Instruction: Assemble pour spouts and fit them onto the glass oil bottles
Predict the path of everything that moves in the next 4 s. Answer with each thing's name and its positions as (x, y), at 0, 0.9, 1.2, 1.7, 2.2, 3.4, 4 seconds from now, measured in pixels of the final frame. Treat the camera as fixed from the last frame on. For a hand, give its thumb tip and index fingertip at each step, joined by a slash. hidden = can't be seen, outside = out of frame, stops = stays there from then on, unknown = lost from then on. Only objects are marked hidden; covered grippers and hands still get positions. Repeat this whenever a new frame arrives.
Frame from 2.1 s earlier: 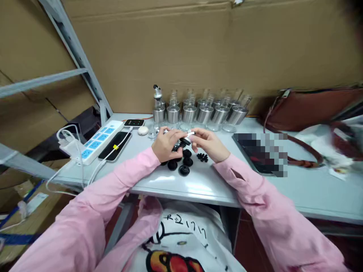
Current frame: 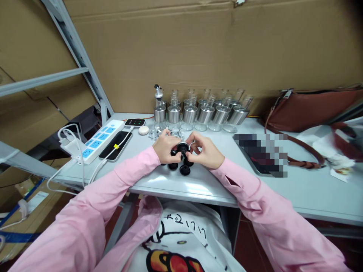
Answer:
silver pour spout with black stopper: (183, 147) (184, 148) (186, 142) (187, 139) (185, 142) (185, 139) (184, 140)
left hand: (180, 154)/(175, 151) (180, 155)/(174, 154) (182, 150)/(180, 145) (186, 150)/(187, 138) (187, 150)/(187, 140) (182, 146)/(188, 143) (183, 148)/(181, 145)
right hand: (187, 154)/(188, 146) (188, 156)/(192, 149) (188, 151)/(192, 142) (189, 148)/(195, 143) (187, 149)/(190, 146) (193, 144)/(192, 144) (196, 139)/(194, 140)

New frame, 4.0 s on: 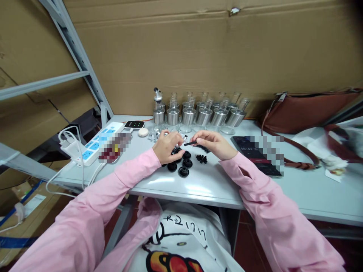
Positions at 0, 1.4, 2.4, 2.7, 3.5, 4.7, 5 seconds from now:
silver pour spout with black stopper: (183, 141) (181, 144) (184, 148) stops
left hand: (182, 150)/(180, 146) (184, 147)/(178, 147) (188, 156)/(181, 149) stops
right hand: (195, 141)/(193, 142) (190, 147)/(195, 142) (191, 148)/(192, 142) (192, 150)/(190, 143) (191, 150)/(189, 143) (187, 152)/(187, 148) (186, 151)/(187, 148)

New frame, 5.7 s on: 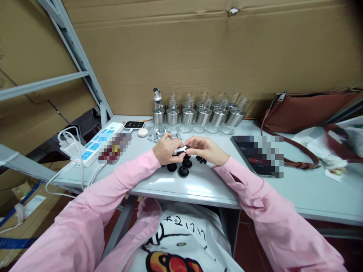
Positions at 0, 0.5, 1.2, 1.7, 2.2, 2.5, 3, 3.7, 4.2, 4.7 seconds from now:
silver pour spout with black stopper: (180, 150) (180, 149) (180, 150) (181, 149) (182, 141) (187, 137) (192, 129) (205, 121) (221, 117) (211, 123)
small black spout lever: (187, 147) (186, 146) (186, 147) (188, 144) (182, 135) (186, 127) (190, 119) (208, 111) hidden hidden
glass oil bottle with steel sleeve: (173, 117) (173, 117) (173, 117) (173, 117) (173, 117) (173, 117) (173, 117) (174, 113) (184, 122) (186, 166)
left hand: (183, 152)/(181, 150) (183, 151)/(180, 148) (185, 154)/(180, 151) (184, 157)/(184, 146) (184, 150)/(182, 141) (183, 147)/(184, 136) (169, 125)/(164, 111) (174, 111)/(178, 102) (183, 108)/(182, 93) (189, 142)/(182, 127)
right hand: (185, 153)/(185, 147) (188, 150)/(190, 145) (186, 151)/(184, 146) (189, 145)/(188, 144) (187, 149)/(184, 136) (188, 148)/(188, 138) (192, 137)/(193, 129) (203, 128)/(205, 119) (215, 125)/(222, 115) (206, 131)/(207, 121)

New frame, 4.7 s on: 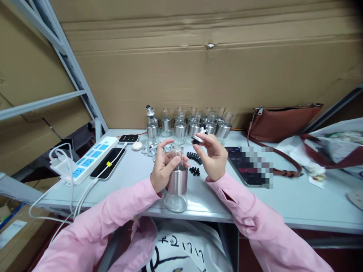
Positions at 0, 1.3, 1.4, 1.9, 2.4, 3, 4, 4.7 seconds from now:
silver pour spout with black stopper: (199, 138) (180, 144) (179, 145) (179, 147) (157, 87) (164, 110) stops
small black spout lever: hidden (182, 134) (181, 135) (179, 138) (154, 75) (163, 104) (164, 108) (164, 108)
glass oil bottle with steel sleeve: (178, 181) (177, 182) (177, 182) (176, 183) (161, 119) (166, 129) stops
left hand: (179, 157)/(173, 143) (183, 162)/(177, 142) (182, 162)/(177, 144) (182, 164)/(176, 152) (163, 99)/(153, 87) (167, 117)/(162, 111) unknown
right hand: (195, 145)/(195, 136) (185, 159)/(176, 142) (184, 158)/(174, 145) (185, 158)/(175, 150) (195, 136)/(192, 122) (193, 142)/(187, 131) (194, 141)/(189, 130) (194, 145)/(189, 137)

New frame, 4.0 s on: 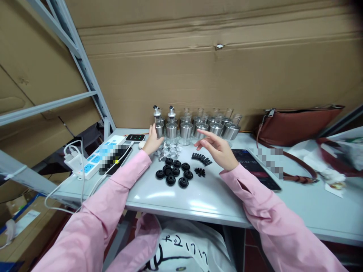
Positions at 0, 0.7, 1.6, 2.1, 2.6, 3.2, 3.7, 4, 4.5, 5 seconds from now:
silver pour spout: hidden hidden (158, 149) (157, 143) (163, 145) (185, 162) (187, 165) (188, 165) (190, 166) (189, 168)
right hand: (201, 142)/(196, 131) (201, 145)/(196, 137) (201, 147)/(196, 136) (202, 145)/(198, 135) (202, 145)/(198, 135) (192, 154)/(189, 151) (189, 162)/(191, 158) (189, 162)/(188, 157) (191, 159)/(191, 154) (196, 160)/(194, 158)

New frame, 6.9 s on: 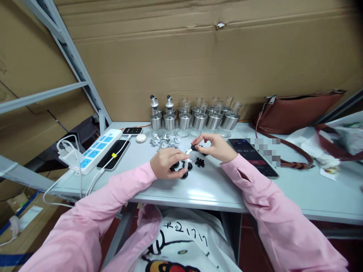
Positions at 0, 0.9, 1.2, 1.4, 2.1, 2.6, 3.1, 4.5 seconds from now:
silver pour spout: (187, 157) (189, 156) (189, 156) (189, 155) (189, 154) (191, 155) (190, 156) (194, 144)
small black spout lever: (193, 147) (194, 148) (193, 147) (194, 147) (195, 145) (196, 147) (195, 147) (198, 136)
left hand: (187, 169)/(191, 159) (186, 168)/(189, 157) (186, 167)/(189, 157) (186, 168)/(190, 158) (186, 165)/(189, 155) (187, 167)/(190, 156) (188, 168)/(191, 157) (184, 176)/(186, 168)
right hand: (194, 147)/(197, 147) (195, 147)/(195, 147) (195, 147)/(195, 147) (195, 148)/(194, 146) (196, 141)/(187, 144) (195, 146)/(189, 146) (194, 147)/(188, 148) (194, 138)/(194, 143)

